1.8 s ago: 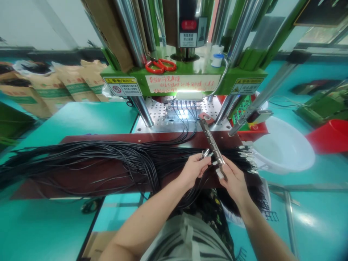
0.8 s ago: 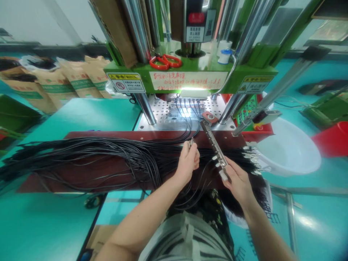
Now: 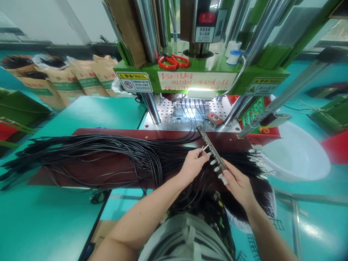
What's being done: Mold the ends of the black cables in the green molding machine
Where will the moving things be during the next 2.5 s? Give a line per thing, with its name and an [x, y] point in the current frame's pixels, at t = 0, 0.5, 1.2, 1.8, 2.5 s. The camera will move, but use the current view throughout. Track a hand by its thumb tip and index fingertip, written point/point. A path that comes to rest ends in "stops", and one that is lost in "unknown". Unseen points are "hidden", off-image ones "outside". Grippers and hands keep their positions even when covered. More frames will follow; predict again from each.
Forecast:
left hand: [210, 155]/[206, 160] [209, 147]/[203, 154] [201, 141]/[200, 147] [202, 143]/[197, 152] [202, 142]/[198, 151]

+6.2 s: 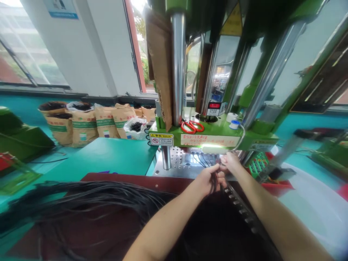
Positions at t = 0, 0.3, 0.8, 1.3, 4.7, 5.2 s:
slotted metal fixture bar: hidden [200, 158] [198, 162] [193, 172] hidden hidden
bunch of black cables with molded ends: [216, 179] [210, 187] [195, 227] [75, 161] hidden hidden
left hand: [218, 164]/[223, 168] [216, 179]/[216, 186] [203, 236]/[201, 253] [63, 150]/[69, 155] unknown

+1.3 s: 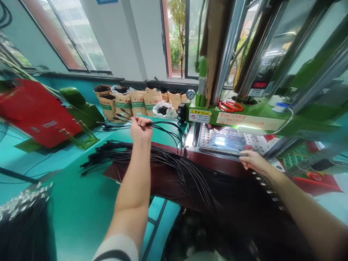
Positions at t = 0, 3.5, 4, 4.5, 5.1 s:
slotted metal fixture bar: [269, 191] hidden hidden [227, 144] [229, 141]

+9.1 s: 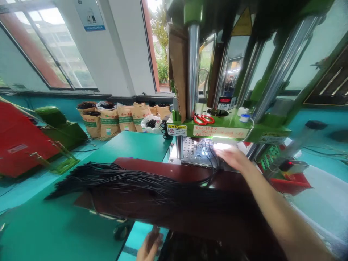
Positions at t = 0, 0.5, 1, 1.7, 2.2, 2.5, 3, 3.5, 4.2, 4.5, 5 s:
bunch of black cables with metal plugs: hidden hidden hidden hidden hidden hidden hidden hidden [254, 185] [267, 220] [264, 213]
right hand: [218, 148]/[217, 159] outside/[273, 239] [275, 248]/[274, 224] [278, 250]/[280, 251] [279, 250]/[281, 251] [277, 251]/[279, 250] [282, 255]/[280, 246] [283, 259]/[278, 248] outside [304, 237]/[289, 211] [290, 216]/[278, 209]

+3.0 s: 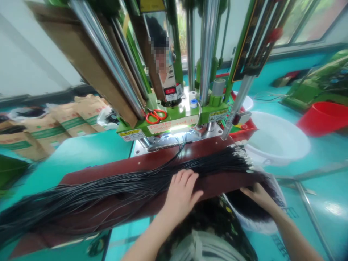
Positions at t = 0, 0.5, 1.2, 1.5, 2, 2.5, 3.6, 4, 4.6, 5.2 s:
bunch of black cables with metal plugs: hidden hidden [210, 148] [225, 170] [223, 165] [230, 164] [231, 166] [237, 173] [230, 180] [191, 171]
left hand: [201, 192]/[198, 176] [204, 163]/[204, 159] [209, 156]/[202, 159] [217, 177]/[216, 178] [200, 164]/[203, 163] [206, 173]/[210, 170] [235, 171]/[233, 178] [245, 174]/[242, 180] [242, 171]/[242, 180] [196, 165]/[196, 170]
right hand: [241, 186]/[240, 179] [242, 187]/[239, 181] [251, 206]/[245, 198] [248, 173]/[239, 157] [240, 160]/[232, 158] [245, 155]/[234, 152] [244, 155]/[234, 145] [236, 154]/[227, 152] unknown

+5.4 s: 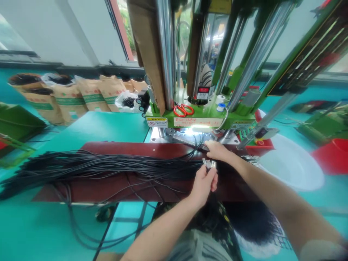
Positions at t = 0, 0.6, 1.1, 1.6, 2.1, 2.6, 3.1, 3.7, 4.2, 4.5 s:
slotted metal fixture bar: [190, 145] [240, 162] [239, 162] [240, 162] [237, 162] [239, 163] [233, 162] [231, 165] stops
bunch of black cables with metal plugs: [209, 170] [232, 177] [236, 178] [232, 174] [230, 173] [228, 173] [228, 175] [223, 173] stops
left hand: [217, 167]/[214, 172] [242, 182]/[237, 185] [246, 183]/[240, 187] [243, 176]/[234, 179] [242, 176]/[233, 179] [236, 169]/[232, 174] [237, 169]/[232, 176] [230, 164]/[223, 168] [228, 164]/[221, 168] [221, 159]/[219, 164]
right hand: [210, 152]/[206, 149] [248, 174]/[244, 179] [248, 177]/[238, 170] [250, 176]/[241, 168] [247, 177]/[238, 169] [248, 176]/[240, 169] [244, 179]/[236, 170] [244, 178]/[235, 171] stops

